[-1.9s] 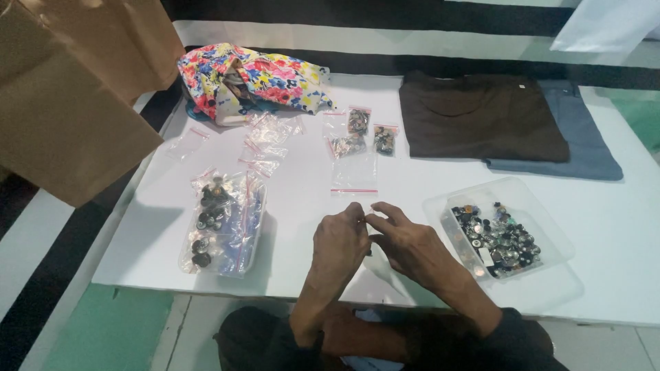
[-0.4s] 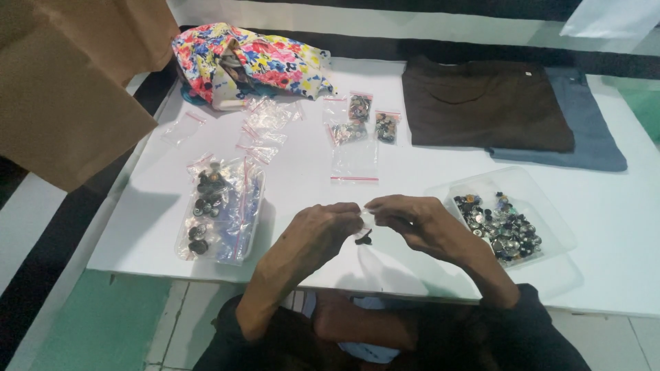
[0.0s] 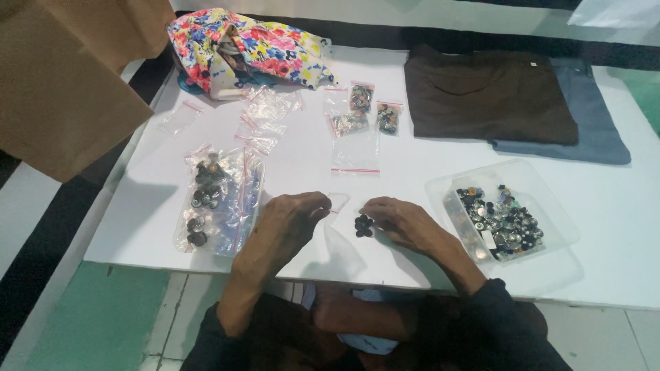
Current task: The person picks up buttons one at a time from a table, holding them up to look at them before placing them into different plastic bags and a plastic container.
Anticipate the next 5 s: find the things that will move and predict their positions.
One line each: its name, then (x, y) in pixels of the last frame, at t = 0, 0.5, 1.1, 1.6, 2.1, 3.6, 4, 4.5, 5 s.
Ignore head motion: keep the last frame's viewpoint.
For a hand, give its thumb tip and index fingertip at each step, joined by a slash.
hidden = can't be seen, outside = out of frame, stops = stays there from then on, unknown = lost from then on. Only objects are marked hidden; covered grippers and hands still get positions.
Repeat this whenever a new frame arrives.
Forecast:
small black button: (368, 221) (367, 220) (373, 215) (374, 195) hidden hidden hidden hidden hidden
small black button: (368, 233) (368, 233) (368, 233) (368, 233) (368, 233) (347, 193) (346, 195) (312, 185) (312, 185)
left hand: (321, 212)/(328, 214) (326, 208)/(332, 209) (331, 207)/(337, 207) (336, 206)/(341, 205) (330, 207)/(337, 200) (335, 212)/(342, 206) (333, 212)/(342, 206) (333, 210)/(341, 205) (318, 208)/(324, 207)
right hand: (376, 227)/(363, 214) (373, 223)/(364, 215) (377, 219)/(368, 212) (375, 200)/(369, 187) (375, 212)/(369, 200) (349, 198)/(340, 190) (356, 198)/(347, 195) (350, 196)/(341, 184) (364, 235)/(350, 224)

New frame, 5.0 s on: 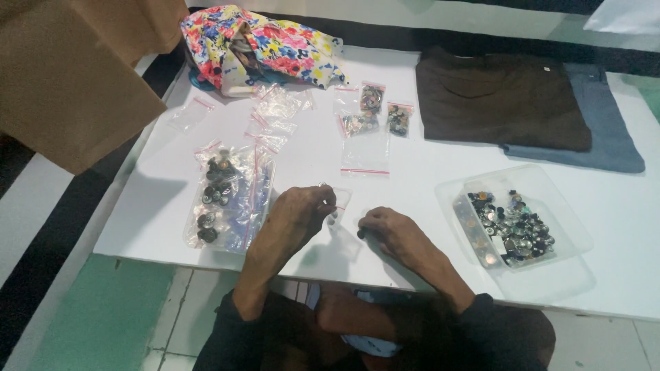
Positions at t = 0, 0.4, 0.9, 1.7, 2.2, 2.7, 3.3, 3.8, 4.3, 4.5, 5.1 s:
small clear zip bag with red seal: (338, 207) (339, 214) (337, 214) (320, 199) (309, 202) (317, 206) (330, 208) (330, 207) (337, 212) (343, 215) (344, 219)
small black button: (323, 185) (323, 185) (323, 185) (322, 182) (322, 180) (363, 204) hidden hidden hidden hidden hidden
small black button: (364, 224) (364, 198) hidden hidden hidden hidden hidden hidden hidden hidden hidden
small black button: (361, 234) (361, 234) (361, 234) (361, 234) (361, 234) (361, 234) (363, 235) (364, 237) (378, 216) (357, 197) hidden
left hand: (328, 209)/(334, 208) (330, 211)/(337, 207) (327, 210)/(335, 206) (309, 198)/(312, 198) (297, 201)/(302, 202) (304, 204)/(310, 204) (321, 208)/(324, 208) (320, 206)/(325, 206) (331, 210)/(334, 209) (336, 211)/(342, 208) (338, 212)/(343, 209)
right hand: (373, 237)/(358, 225) (369, 199)/(358, 193) (352, 195)/(336, 185) (334, 190)/(324, 174) (325, 186)/(320, 182) (368, 205)/(363, 197) (364, 240)/(358, 232) (365, 242)/(358, 234) (377, 221)/(370, 210) (360, 203)/(349, 192) (352, 201)/(343, 180)

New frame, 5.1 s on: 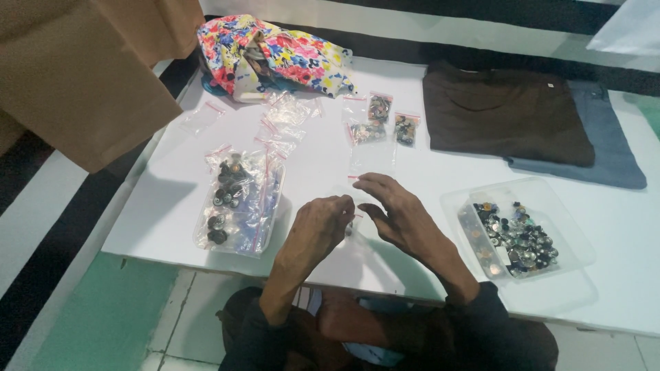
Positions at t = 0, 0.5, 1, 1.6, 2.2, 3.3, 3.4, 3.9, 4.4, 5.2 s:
small clear zip bag with red seal: (352, 223) (363, 229) (375, 231) (371, 231) (368, 233) (226, 218) (227, 219) (233, 223) stops
left hand: (346, 216)/(351, 213) (363, 220)/(362, 210) (372, 220)/(366, 210) (368, 221)/(356, 222) (365, 233)/(353, 216) (206, 209)/(208, 201) (208, 211)/(210, 203) (213, 204)/(215, 195) (210, 203)/(214, 194) (213, 203)/(207, 192)
right hand: (362, 205)/(353, 184) (373, 226)/(370, 185) (383, 223)/(371, 213) (379, 223)/(370, 217) (375, 223)/(367, 214) (248, 235)/(267, 211) (247, 237)/(265, 196) (243, 244)/(241, 226) (240, 247)/(240, 224) (244, 245)/(245, 218)

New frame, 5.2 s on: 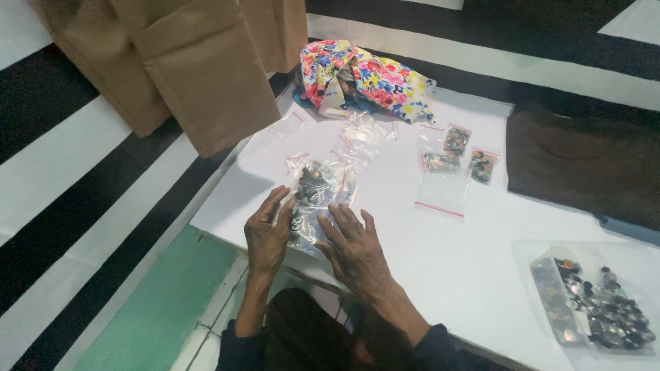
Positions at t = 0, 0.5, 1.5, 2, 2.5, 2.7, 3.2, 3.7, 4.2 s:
left hand: (296, 202)/(291, 192) (276, 216)/(275, 215) (596, 299)/(611, 296) (566, 294)/(575, 287) (580, 281)/(586, 276) (589, 277)/(599, 270) (604, 294)/(610, 296) (586, 303)/(590, 306) (597, 297)/(603, 293)
right hand: (313, 246)/(317, 221) (368, 236)/(375, 218) (640, 315)/(626, 312) (618, 307)/(608, 299) (632, 290)/(638, 263) (606, 311)/(598, 293) (619, 300)/(602, 298) (619, 293)/(605, 287) (618, 310)/(599, 296)

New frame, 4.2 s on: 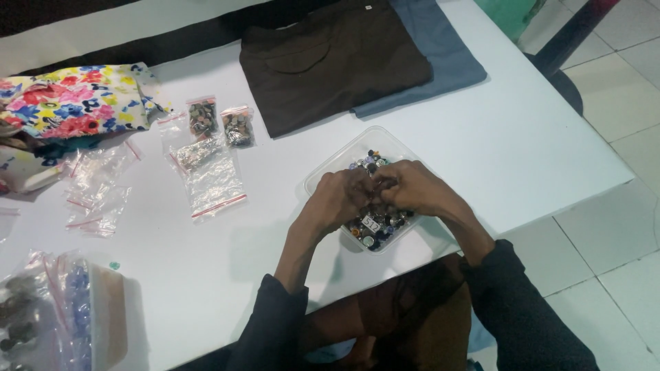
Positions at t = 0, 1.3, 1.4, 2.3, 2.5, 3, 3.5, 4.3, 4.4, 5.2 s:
dark round button: hidden hidden hidden hidden hidden hidden hidden (365, 162) (363, 159) (355, 171)
left hand: (365, 198)/(370, 189) (358, 209)/(362, 201) (359, 210)/(364, 201) (360, 189)/(359, 179) (359, 193)/(360, 184) (369, 200)/(374, 189) (379, 208)/(376, 211) (374, 181)/(376, 177) (368, 172)/(371, 171) (349, 181)/(349, 170)
right hand: (381, 200)/(369, 194) (379, 165)/(376, 158) (381, 168)/(375, 162) (373, 183)/(366, 178) (388, 183)/(382, 180) (388, 188)/(389, 187) (377, 175)/(373, 172) (375, 169)/(366, 158) (377, 168)/(365, 157) (357, 176)/(352, 166)

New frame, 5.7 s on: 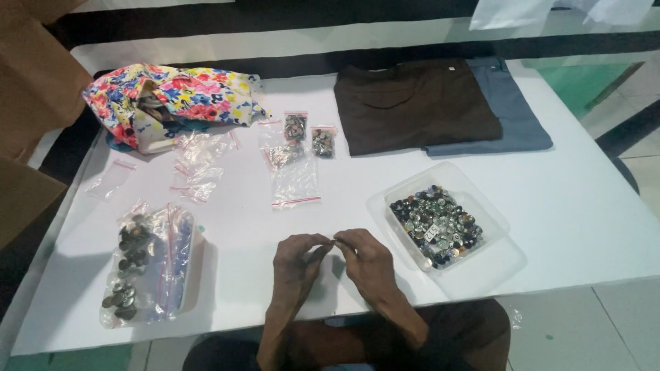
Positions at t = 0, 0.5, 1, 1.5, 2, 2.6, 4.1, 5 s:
dark round button: (330, 242) (312, 248) (311, 248) (314, 248) (317, 248) (317, 248) (317, 248) hidden
dark round button: (335, 241) (319, 247) (318, 248) (321, 248) (324, 248) (324, 248) (324, 248) hidden
dark metallic button: hidden hidden hidden hidden hidden hidden (436, 193) (370, 257)
left hand: (327, 249)/(328, 241) (306, 250)/(308, 246) (314, 255)/(308, 239) (355, 237)/(353, 226) (408, 215)/(418, 211) (414, 211)/(416, 213) (418, 200)/(428, 193) (354, 257)/(351, 249)
right hand: (339, 245)/(335, 235) (324, 247)/(320, 242) (322, 250)/(322, 238) (417, 232)/(416, 223) (430, 219)/(423, 217) (447, 201)/(440, 198) (438, 200)/(427, 198) (383, 267)/(375, 249)

